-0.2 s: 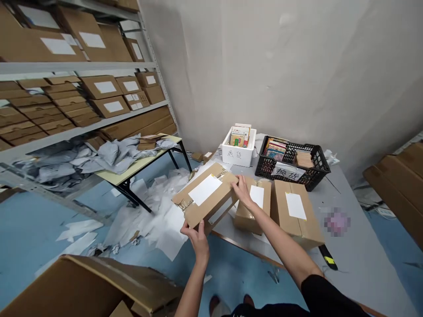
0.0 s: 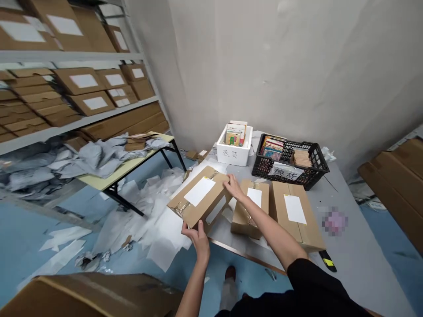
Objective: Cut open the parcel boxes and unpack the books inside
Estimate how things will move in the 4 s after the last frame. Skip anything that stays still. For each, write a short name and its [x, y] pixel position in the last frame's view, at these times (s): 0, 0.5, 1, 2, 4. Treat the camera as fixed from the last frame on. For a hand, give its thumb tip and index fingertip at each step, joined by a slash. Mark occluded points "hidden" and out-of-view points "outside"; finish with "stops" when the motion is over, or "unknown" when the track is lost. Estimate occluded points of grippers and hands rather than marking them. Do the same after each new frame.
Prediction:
large taped cardboard parcel with white label: [295, 216] [286, 214] [287, 217] [287, 206] [285, 216]
small taped cardboard parcel with white label: [252, 208] [251, 202] [252, 199] stops
left hand: [200, 220]/[188, 222] [256, 213]/[251, 205] [283, 201]/[273, 198] [281, 219]/[271, 213] [284, 196]/[277, 193]
right hand: [224, 182]/[224, 177] [299, 203]/[305, 198] [306, 200]/[303, 202] [345, 218]/[320, 211] [329, 219]/[323, 205]

